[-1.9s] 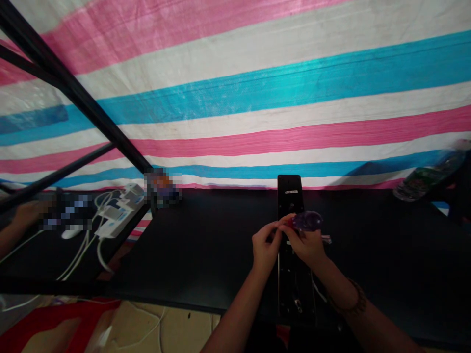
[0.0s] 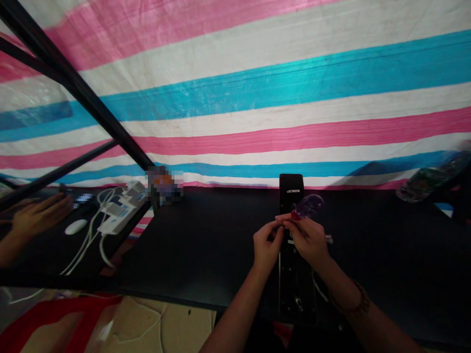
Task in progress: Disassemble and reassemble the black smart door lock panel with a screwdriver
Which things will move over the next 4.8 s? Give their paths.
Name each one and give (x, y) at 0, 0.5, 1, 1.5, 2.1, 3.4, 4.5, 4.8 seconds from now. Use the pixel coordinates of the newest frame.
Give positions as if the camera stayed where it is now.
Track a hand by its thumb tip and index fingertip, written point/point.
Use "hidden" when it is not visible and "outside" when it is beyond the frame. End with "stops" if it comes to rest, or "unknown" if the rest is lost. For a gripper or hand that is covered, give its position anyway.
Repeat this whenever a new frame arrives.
purple-handled screwdriver: (297, 215) (303, 208) (296, 217) (301, 215) (299, 214) (307, 212) (296, 217) (307, 215)

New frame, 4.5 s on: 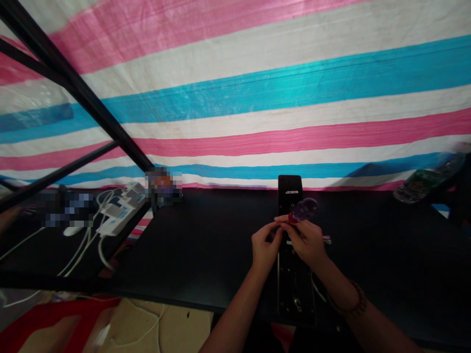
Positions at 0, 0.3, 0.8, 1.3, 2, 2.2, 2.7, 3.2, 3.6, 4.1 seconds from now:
purple-handled screwdriver: (294, 218) (305, 216) (293, 215) (305, 214) (314, 215) (311, 215) (301, 219) (289, 218) (296, 217) (296, 209)
right hand: (285, 224)/(277, 224) (285, 222)/(281, 221) (285, 223)/(281, 223) (290, 224)/(285, 221) (293, 223)/(287, 220) (291, 223)/(285, 220) (286, 223)/(282, 225) (283, 224)/(281, 221) (283, 223)/(280, 224) (286, 222)/(279, 218)

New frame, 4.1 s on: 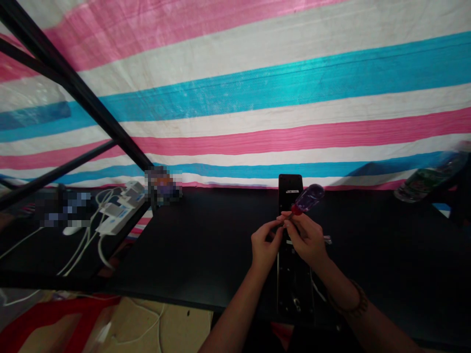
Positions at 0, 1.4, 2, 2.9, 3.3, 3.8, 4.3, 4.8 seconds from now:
purple-handled screwdriver: (297, 209) (308, 204) (312, 198) (312, 205) (302, 207) (306, 208) (305, 207) (316, 206)
right hand: (286, 222)/(279, 218) (292, 218)/(285, 217) stops

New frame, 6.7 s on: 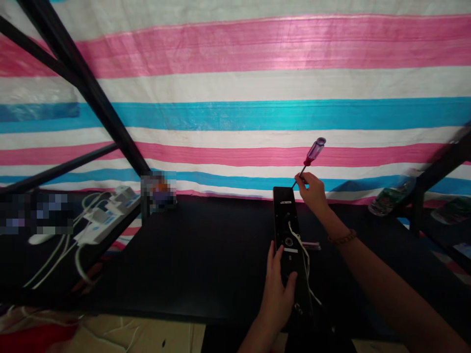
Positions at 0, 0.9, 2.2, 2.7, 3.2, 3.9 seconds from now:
purple-handled screwdriver: (307, 163) hidden (314, 159) (312, 165) (312, 161) (321, 162)

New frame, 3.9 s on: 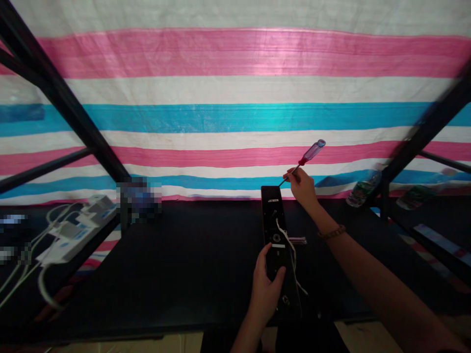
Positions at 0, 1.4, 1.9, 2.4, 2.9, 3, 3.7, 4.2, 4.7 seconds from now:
purple-handled screwdriver: (302, 162) (281, 163) (286, 162) (295, 162) (294, 162) (291, 164) (291, 165) (287, 165) (299, 164)
right hand: (287, 174)/(287, 173) (277, 174)/(276, 176) (280, 174)/(278, 175) (286, 175)/(284, 173) (284, 176)/(282, 175) (282, 176)/(281, 177) (282, 175)/(280, 177) (281, 175)/(279, 175) (288, 175)/(286, 173)

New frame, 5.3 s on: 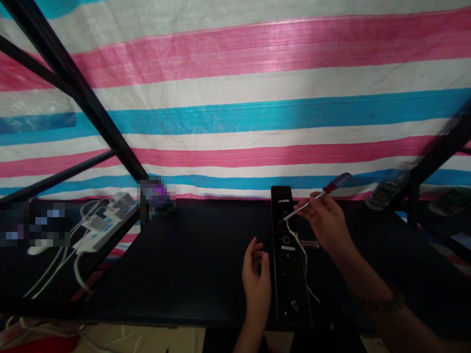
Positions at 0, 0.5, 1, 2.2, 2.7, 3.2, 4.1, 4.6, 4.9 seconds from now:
purple-handled screwdriver: (325, 190) (344, 232) (333, 239) hidden (342, 229) stops
black lock back cover plate: (288, 251) (288, 251) (288, 251) (292, 245) hidden hidden (339, 259) (337, 252) (337, 252)
left hand: (267, 253)/(257, 240) (255, 248)/(256, 246) (253, 235)/(257, 236) (244, 235)/(246, 233) (246, 236)/(246, 229) (242, 230)/(244, 225) (286, 258)/(284, 237) (285, 257)/(280, 236) (285, 258)/(278, 235)
right hand: (310, 197)/(311, 197) (325, 234)/(326, 235) (333, 248)/(334, 251) (288, 214)/(282, 213) unknown

